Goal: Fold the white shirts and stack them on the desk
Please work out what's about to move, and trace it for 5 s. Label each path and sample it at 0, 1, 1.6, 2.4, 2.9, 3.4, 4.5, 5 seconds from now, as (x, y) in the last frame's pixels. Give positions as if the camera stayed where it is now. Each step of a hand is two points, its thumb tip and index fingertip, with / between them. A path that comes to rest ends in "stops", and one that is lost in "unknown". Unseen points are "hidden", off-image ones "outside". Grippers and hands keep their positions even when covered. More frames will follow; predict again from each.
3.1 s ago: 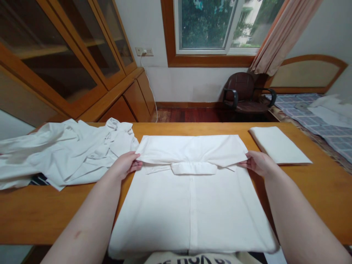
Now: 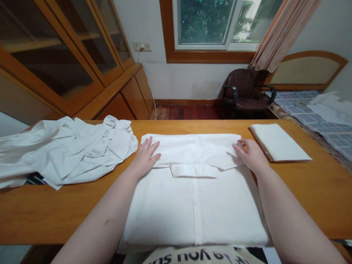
white collared shirt: (194, 185) (195, 172) (195, 172) (195, 174) (195, 174) stops
left hand: (159, 154)/(158, 143) (165, 140)/(165, 134) (147, 134)/(145, 135) (168, 138)/(165, 128) (173, 145)/(169, 133) (153, 129)/(147, 126) (150, 127)/(148, 127) (145, 131)/(143, 124)
right hand: (234, 147)/(237, 142) (218, 138)/(221, 130) (237, 131)/(237, 134) (228, 132)/(237, 123) (211, 142)/(215, 132) (230, 126)/(230, 126) (228, 127)/(228, 126) (232, 128)/(232, 124)

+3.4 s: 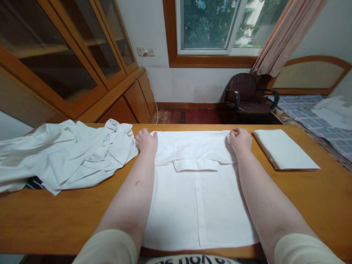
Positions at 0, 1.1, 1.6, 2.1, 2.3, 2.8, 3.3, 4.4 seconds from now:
left hand: (154, 133)/(148, 130) (151, 131)/(149, 131) (146, 135)/(144, 128) (150, 129)/(150, 132) (151, 132)/(150, 130) (150, 136)/(147, 129) (145, 133)/(147, 128) (147, 132)/(149, 129)

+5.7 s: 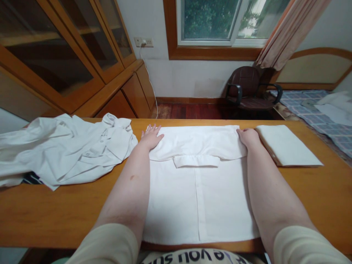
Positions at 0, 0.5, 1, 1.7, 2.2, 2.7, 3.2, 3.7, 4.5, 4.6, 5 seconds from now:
left hand: (163, 134)/(161, 126) (184, 138)/(184, 127) (201, 166)/(208, 159) (203, 166)/(203, 157) (174, 143)/(169, 132) (166, 137)/(156, 130) (178, 143)/(176, 131) (198, 139)/(197, 129) (165, 131)/(158, 123) stops
right hand: (237, 130)/(238, 135) (235, 134)/(239, 139) (235, 134)/(239, 139) (236, 133)/(240, 137) (205, 137)/(206, 127) (220, 132)/(228, 125) (201, 141)/(203, 128) (196, 144)/(196, 133) (217, 131)/(222, 125) (217, 131)/(222, 124) (221, 128)/(223, 123)

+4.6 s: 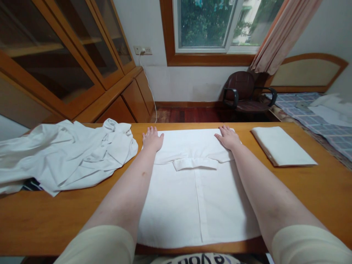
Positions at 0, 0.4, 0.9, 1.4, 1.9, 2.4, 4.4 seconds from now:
white collared shirt: (197, 182) (197, 180) (197, 177) (197, 173) (195, 170) (196, 182) (199, 167)
left hand: (163, 133)/(155, 127) (162, 133)/(156, 126) (152, 130)/(148, 126) (151, 126)/(150, 125) (146, 123)/(147, 120) (151, 160)/(159, 152) (143, 162)/(141, 158)
right hand: (215, 133)/(220, 127) (219, 130)/(221, 126) (229, 126)/(231, 125) (228, 125)/(232, 123) (232, 125)/(236, 124) (237, 161)/(231, 153) (255, 165)/(254, 164)

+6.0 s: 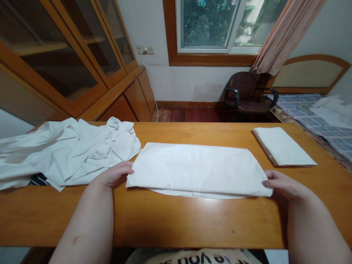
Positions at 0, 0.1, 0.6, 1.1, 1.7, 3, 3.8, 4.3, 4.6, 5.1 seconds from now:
white collared shirt: (198, 169) (198, 170) (198, 172) (198, 158) (198, 150) stops
right hand: (261, 184)/(262, 189) (261, 186)/(262, 191) (253, 179)/(256, 187) (251, 160)/(252, 165) (246, 153)/(249, 159) (251, 150)/(253, 158) (249, 152)/(252, 158) (248, 153)/(251, 157) (248, 154)/(250, 157) (244, 150)/(248, 146)

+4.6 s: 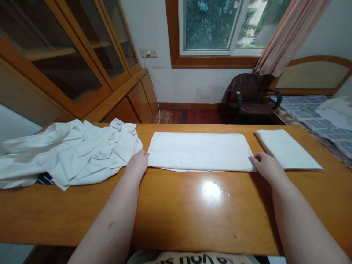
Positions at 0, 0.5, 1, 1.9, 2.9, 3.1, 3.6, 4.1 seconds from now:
left hand: (148, 153)/(147, 156) (158, 150)/(155, 145) (176, 164)/(171, 148) (195, 148)/(193, 139) (163, 145)/(155, 138) (163, 144)/(155, 137) (149, 147)/(148, 144) (152, 148)/(151, 148)
right hand: (250, 157)/(253, 160) (247, 153)/(251, 149) (227, 161)/(233, 148) (196, 148)/(195, 139) (227, 141)/(234, 136) (231, 141)/(238, 136) (256, 139)/(250, 136) (242, 144)/(245, 146)

